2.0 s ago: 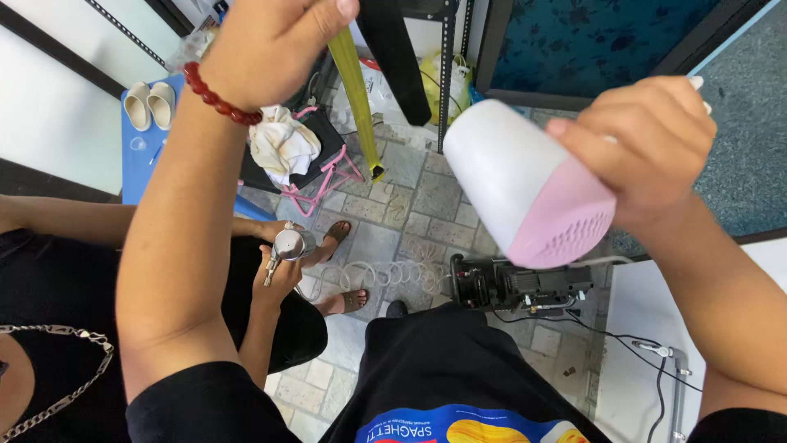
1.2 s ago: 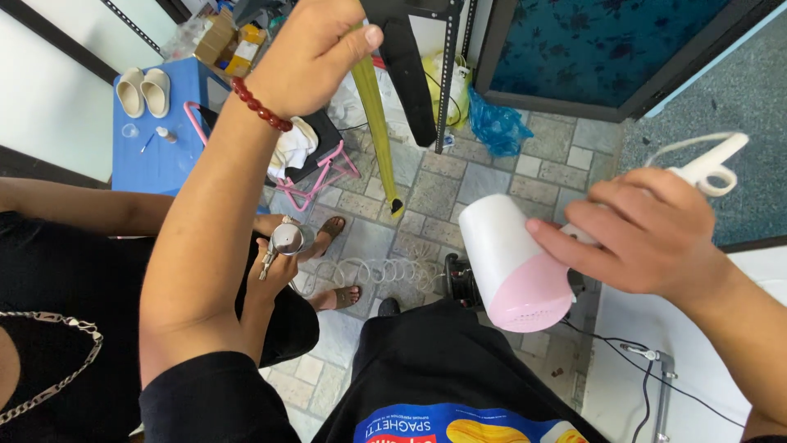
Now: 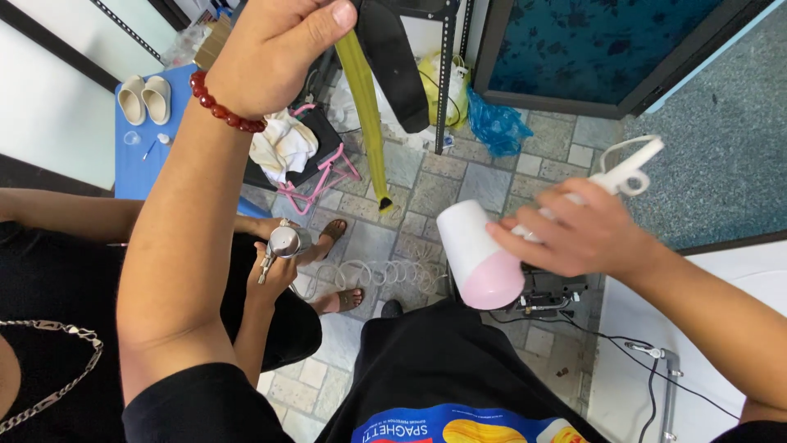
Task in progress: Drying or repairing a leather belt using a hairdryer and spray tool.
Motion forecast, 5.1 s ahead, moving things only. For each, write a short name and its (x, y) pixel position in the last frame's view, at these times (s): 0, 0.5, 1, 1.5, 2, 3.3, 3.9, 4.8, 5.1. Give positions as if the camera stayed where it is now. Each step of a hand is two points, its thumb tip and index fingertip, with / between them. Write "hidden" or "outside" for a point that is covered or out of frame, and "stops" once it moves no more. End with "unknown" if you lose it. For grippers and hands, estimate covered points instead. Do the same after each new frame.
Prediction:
white and pink hairdryer: (484, 252) (486, 232) (485, 230) (514, 175) (479, 239) (636, 131) (686, 327) (672, 369) (689, 356)
black leather belt with yellow tape: (381, 31) (387, 32) (383, 22) (385, 29) (382, 14) (413, 170) (402, 204) (515, 76) (173, 139)
left hand: (347, 15)/(335, 42) (331, 9)/(353, 5) (346, 11)/(358, 34) (361, 32)/(379, 45) (358, 19)/outside (409, 184)/(427, 147) (387, 200)/(392, 169) (479, 151)/(488, 160) (550, 202)/(564, 210)
right hand: (514, 223)/(488, 223) (513, 207)/(496, 206) (516, 204)/(495, 202) (546, 135)/(532, 124) (508, 221)/(484, 216) (625, 188)/(643, 151) (659, 339)/(668, 337) (657, 364)/(663, 366) (675, 349)/(684, 352)

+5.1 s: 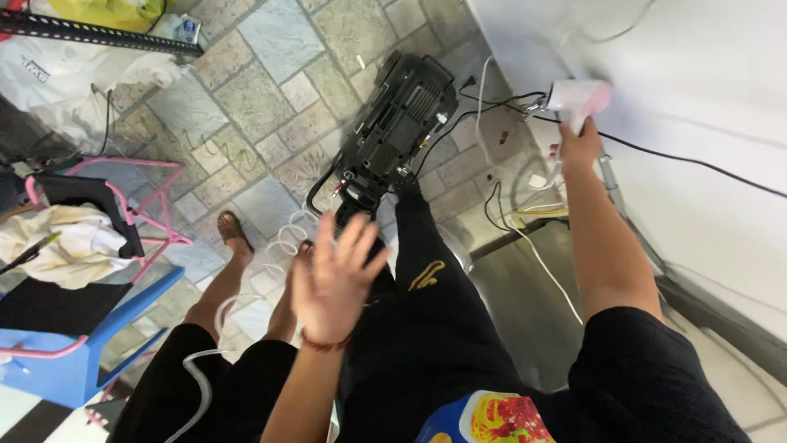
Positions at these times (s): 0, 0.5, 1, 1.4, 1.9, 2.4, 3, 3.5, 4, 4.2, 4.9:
white and pink hairdryer: (579, 98) (573, 60) (555, 66) (555, 72) (542, 111) stops
left hand: (291, 260)/(324, 214) (326, 203)/(378, 168) (335, 209)/(377, 183) (337, 205)/(368, 177) (333, 232)/(342, 225) (195, 338)/(224, 279) outside/(98, 440) outside outside outside outside
right hand: (560, 125)/(569, 116) (559, 85)/(582, 67) (548, 107)/(577, 77) (541, 123)/(569, 88) (528, 168)/(561, 141) (365, 283)/(360, 242) outside/(272, 408) outside outside outside (319, 369)/(310, 362)

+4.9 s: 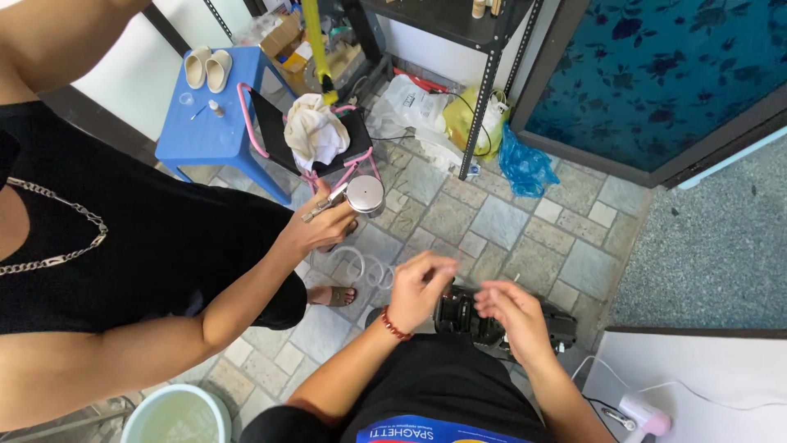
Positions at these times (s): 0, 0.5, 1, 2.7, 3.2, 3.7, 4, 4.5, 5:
left hand: (450, 271)/(449, 264) (411, 293)/(404, 301) (396, 336)/(390, 326) (342, 369)/(337, 366) (360, 350)/(355, 342) (375, 337)/(371, 328) (398, 324)/(397, 314) (482, 272)/(484, 260) (571, 342)/(575, 280)
right hand: (497, 292)/(483, 286) (502, 330)/(504, 344) (495, 386)/(493, 382) unknown

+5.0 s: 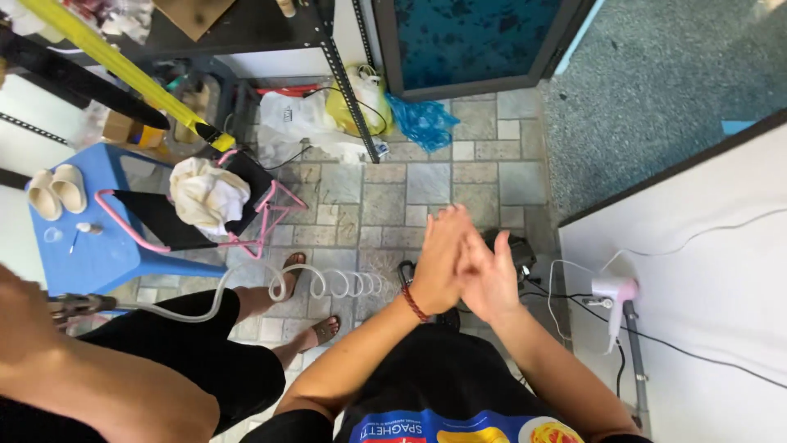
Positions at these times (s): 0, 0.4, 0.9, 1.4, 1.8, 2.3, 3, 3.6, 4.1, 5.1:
white and pink hairdryer: (616, 290) (616, 290) (616, 290) (616, 290) (616, 290) (616, 290) (616, 290) (616, 290) (616, 290) (639, 263)
left hand: (484, 271)/(465, 215) (345, 219)/(396, 173) (316, 253)/(359, 203) (312, 267)/(350, 219) (322, 259)/(360, 215) (321, 261)/(359, 219) (328, 265)/(364, 227) (331, 265)/(366, 230) (275, 231)/(286, 205) unknown
right hand: (510, 231)/(454, 210) (530, 229)/(462, 209) (481, 224)/(426, 224) (467, 226)/(415, 232) (470, 228)/(421, 233) (463, 229)/(417, 235) (460, 234)/(417, 242) (457, 237)/(417, 245) (457, 239)/(419, 247) (612, 312)/(623, 316)

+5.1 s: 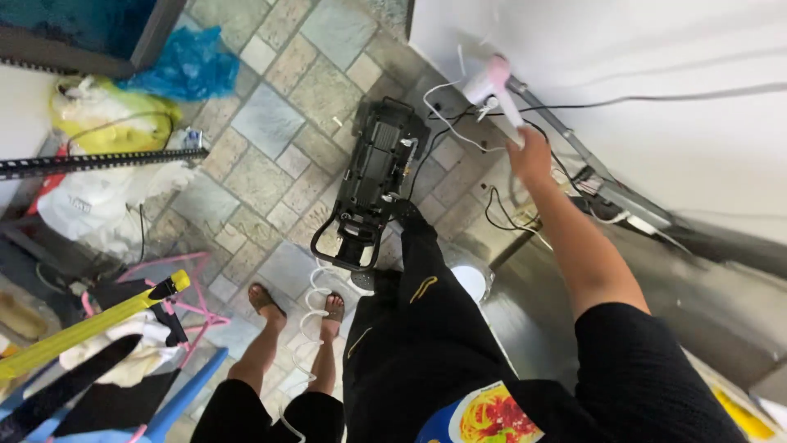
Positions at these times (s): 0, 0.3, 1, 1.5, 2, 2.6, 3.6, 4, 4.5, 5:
white and pink hairdryer: (491, 82) (479, 100) (478, 147) (307, 236) outside outside outside outside outside outside
black leather belt with yellow tape: (61, 341) (61, 341) outside outside outside outside outside outside outside outside
right hand: (509, 141)/(520, 132) (481, 125)/(498, 102) (508, 177)/(502, 172) (358, 276)/(347, 241) outside outside outside outside outside outside

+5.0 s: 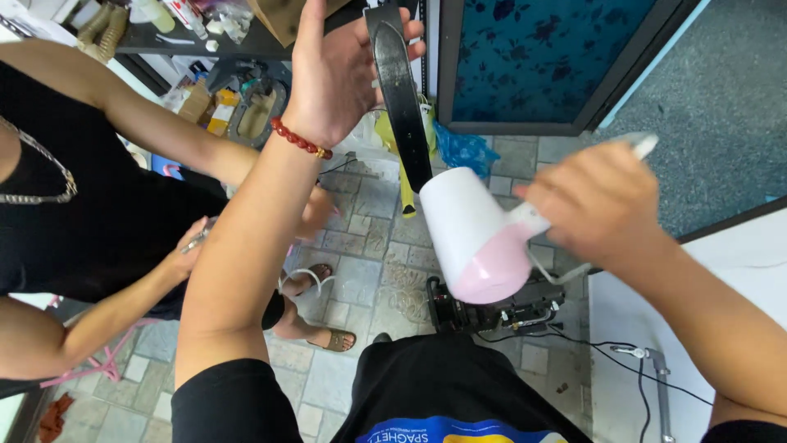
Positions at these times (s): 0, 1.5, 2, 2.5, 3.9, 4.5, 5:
white and pink hairdryer: (480, 235) (488, 164) (463, 106) (433, 36) (543, 226) (505, 231) (481, 210)
black leather belt with yellow tape: (390, 52) (409, 67) (425, 127) (421, 137) (392, 115) (406, 175) (411, 181)
left hand: outside/(406, 16) outside/(424, 32) (344, 8)/(431, 58) (337, 4)/(424, 28) (373, 120)/(384, 92) (398, 186)/(406, 161) (374, 186)/(420, 175)
right hand: (518, 209)/(524, 203) (521, 153)/(549, 136) unknown

